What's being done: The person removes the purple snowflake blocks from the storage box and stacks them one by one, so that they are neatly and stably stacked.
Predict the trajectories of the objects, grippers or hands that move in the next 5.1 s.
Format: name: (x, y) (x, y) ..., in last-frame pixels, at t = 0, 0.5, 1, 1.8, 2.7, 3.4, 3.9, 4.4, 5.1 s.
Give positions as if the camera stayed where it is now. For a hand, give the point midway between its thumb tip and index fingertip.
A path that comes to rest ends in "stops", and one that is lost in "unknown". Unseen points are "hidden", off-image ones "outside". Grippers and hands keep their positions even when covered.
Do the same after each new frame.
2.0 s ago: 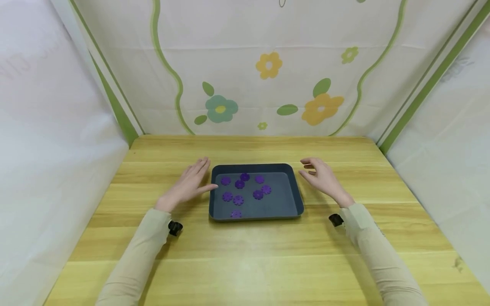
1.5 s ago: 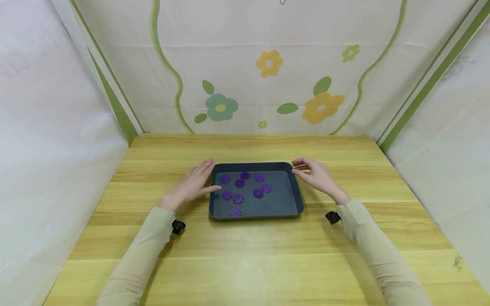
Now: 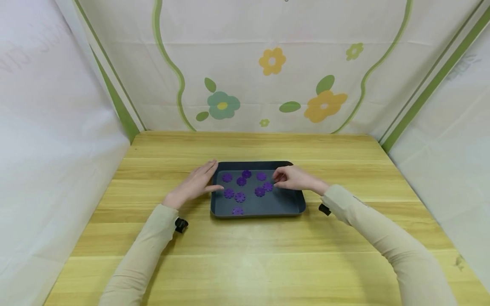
right hand: (275, 184) (272, 186) (270, 187) stops

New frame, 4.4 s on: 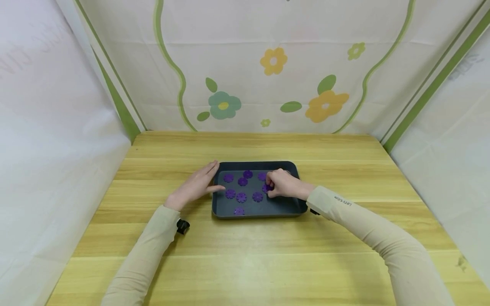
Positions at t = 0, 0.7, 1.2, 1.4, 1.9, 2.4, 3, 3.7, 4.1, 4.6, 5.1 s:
purple snowflake block: (267, 188) (268, 188) (273, 182) (278, 180) (290, 176) (300, 176) (313, 177) (318, 181) stops
right hand: (268, 190) (270, 190) (276, 183) (280, 182) (292, 178) (304, 179) (316, 181) (322, 184) stops

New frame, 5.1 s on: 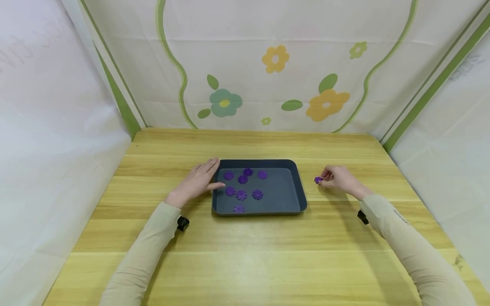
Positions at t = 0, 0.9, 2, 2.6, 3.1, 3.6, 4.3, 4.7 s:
right hand: (323, 182) (304, 175) (278, 180) (267, 187) (260, 194) stops

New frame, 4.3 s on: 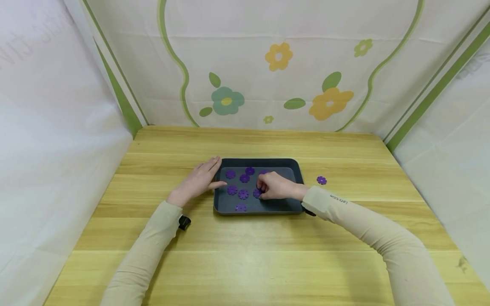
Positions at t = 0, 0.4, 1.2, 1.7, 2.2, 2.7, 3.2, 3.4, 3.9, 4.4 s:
purple snowflake block: (258, 194) (258, 193) (258, 194) (263, 191) (273, 185) (283, 181) (293, 175) (298, 175) (309, 174) (315, 174)
right hand: (260, 195) (259, 195) (260, 196) (266, 192) (275, 188) (285, 184) (297, 179) (302, 179) (314, 177) (319, 178)

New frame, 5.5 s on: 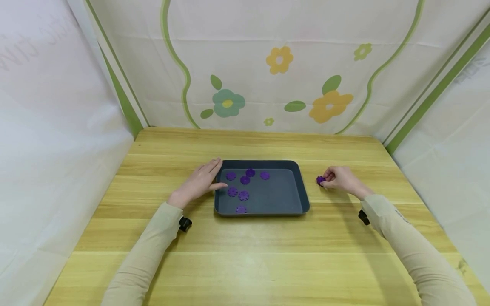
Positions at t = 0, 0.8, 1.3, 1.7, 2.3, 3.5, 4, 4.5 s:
right hand: (325, 184) (326, 185) (326, 185) (326, 185) (326, 185) (303, 172) (287, 172) (273, 174)

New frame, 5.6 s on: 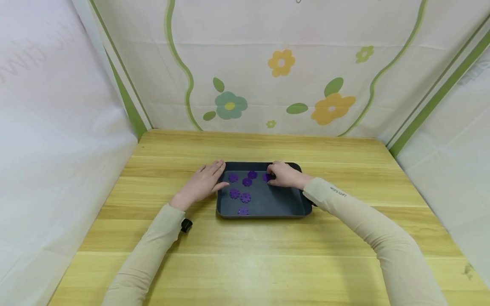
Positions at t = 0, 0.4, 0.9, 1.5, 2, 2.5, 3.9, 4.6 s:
purple snowflake block: (267, 178) (268, 178) (268, 179) (268, 179) (268, 181) (269, 179) (296, 169) (313, 175)
right hand: (268, 179) (267, 180) (268, 180) (268, 180) (268, 182) (270, 180) (299, 170) (317, 177)

